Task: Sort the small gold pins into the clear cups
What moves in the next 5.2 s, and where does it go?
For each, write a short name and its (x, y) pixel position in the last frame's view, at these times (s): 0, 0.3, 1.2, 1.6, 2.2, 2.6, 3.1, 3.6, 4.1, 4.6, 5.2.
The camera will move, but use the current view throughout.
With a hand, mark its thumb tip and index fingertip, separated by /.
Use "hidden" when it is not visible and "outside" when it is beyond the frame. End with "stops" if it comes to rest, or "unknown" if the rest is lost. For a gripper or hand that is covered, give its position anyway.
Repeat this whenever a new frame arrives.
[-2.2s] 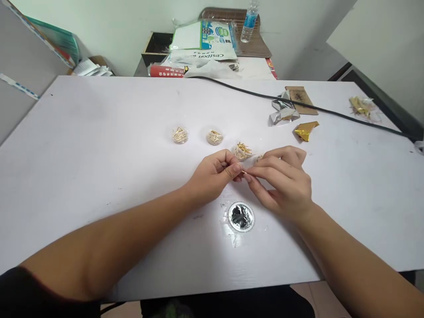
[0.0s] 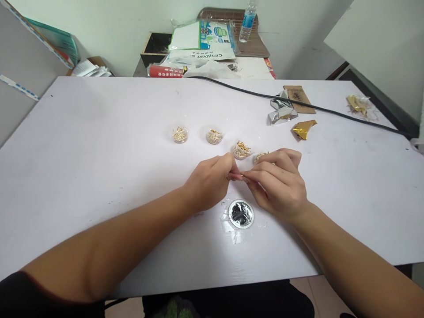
left hand: (226, 171)/(231, 180) (236, 169)/(228, 182) (234, 168)/(238, 169) (247, 165)/(237, 177) (243, 171)/(239, 175) (243, 171)/(235, 179) (244, 171)/(235, 178) (242, 175)/(235, 179) (239, 176)/(233, 179) (239, 176)/(235, 182) (238, 176)/(231, 187)
right hand: (248, 171)/(246, 180) (246, 172)/(244, 179) (249, 166)/(248, 170) (249, 169)/(248, 174) (248, 167)/(250, 173) (247, 168)/(250, 174) (248, 169)/(247, 173) (251, 166)/(248, 172) (249, 167)/(246, 174) (249, 168)/(245, 174) (250, 169)/(247, 178)

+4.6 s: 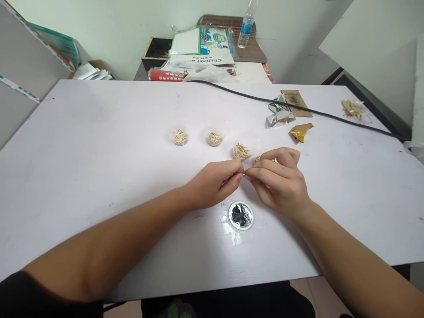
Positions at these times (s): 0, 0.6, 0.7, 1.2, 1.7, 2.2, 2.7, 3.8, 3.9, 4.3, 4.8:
small gold pin: (244, 174) (245, 175) (244, 174) (278, 145) (291, 137) (292, 137) (290, 137) (282, 140) (276, 144) (252, 168) (244, 171)
left hand: (239, 178)/(235, 184) (238, 178)/(231, 189) (239, 178)/(232, 188) (248, 138)/(240, 140) (245, 148)/(244, 152) (240, 149)/(239, 155) (237, 148)/(237, 156) (259, 134)/(252, 136) (262, 126)/(253, 134) (253, 173)/(235, 180) (248, 171)/(239, 180)
right hand: (249, 170)/(245, 176) (250, 171)/(247, 179) (249, 171)/(247, 178) (283, 148)/(279, 153) (298, 139)/(292, 147) (298, 139)/(291, 148) (297, 139)/(290, 148) (289, 142)/(283, 150) (283, 146)/(276, 152) (257, 166)/(254, 171) (252, 170)/(248, 176)

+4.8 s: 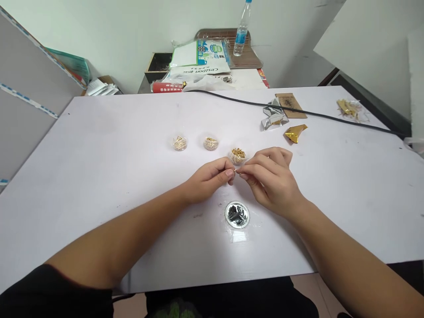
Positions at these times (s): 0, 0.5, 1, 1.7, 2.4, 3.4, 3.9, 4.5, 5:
small gold pin: (237, 172) (236, 175) (236, 177) (234, 178) (235, 178) (237, 184) (243, 181) (244, 177) (243, 177)
left hand: (238, 172)/(232, 181) (236, 175)/(229, 187) (238, 177)/(229, 188) (236, 181)/(227, 187) (236, 179)/(226, 186) (238, 182)/(228, 190) (244, 181)/(236, 191) (240, 178)/(236, 190) (237, 177)/(233, 190)
right hand: (244, 172)/(240, 177) (242, 173)/(242, 178) (242, 174)/(240, 180) (240, 173)/(238, 181) (239, 175)/(239, 182) (241, 179)/(238, 188) (248, 177)/(243, 188) (249, 175)/(241, 186) (248, 175)/(241, 184)

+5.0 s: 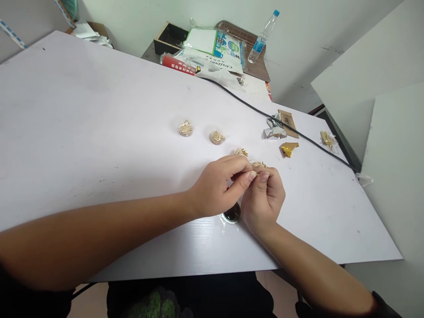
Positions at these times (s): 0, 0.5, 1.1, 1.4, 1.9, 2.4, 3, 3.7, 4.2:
small gold pin: (256, 175) (256, 174) (254, 172) (254, 172) (253, 172) (273, 162) (298, 149) (294, 148) (294, 148)
left hand: (253, 173)/(245, 185) (253, 174)/(246, 186) (254, 172)/(244, 183) (254, 172)/(245, 184) (251, 171)/(242, 183) (249, 144)/(241, 153) (252, 141)/(252, 147) (242, 150)/(241, 159) (242, 151)/(240, 157)
right hand: (261, 174)/(248, 182) (261, 173)/(248, 186) (259, 172)/(247, 185) (259, 171)/(248, 187) (255, 172)/(244, 185) (268, 179)/(256, 183) (301, 156)/(297, 152) (299, 152)/(290, 151) (300, 152)/(291, 153)

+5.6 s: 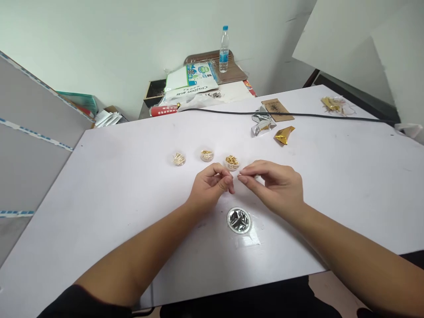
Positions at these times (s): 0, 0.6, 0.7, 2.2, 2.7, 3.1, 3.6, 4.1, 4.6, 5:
left hand: (234, 177)/(229, 180) (229, 171)/(224, 174) (231, 173)/(225, 177) (234, 178)/(232, 186) stops
right hand: (241, 177)/(241, 176) (232, 174)/(233, 177) (232, 173)/(232, 179) (237, 169)/(241, 186) (238, 170)/(240, 186) (237, 170)/(239, 186) (236, 169)/(241, 185) stops

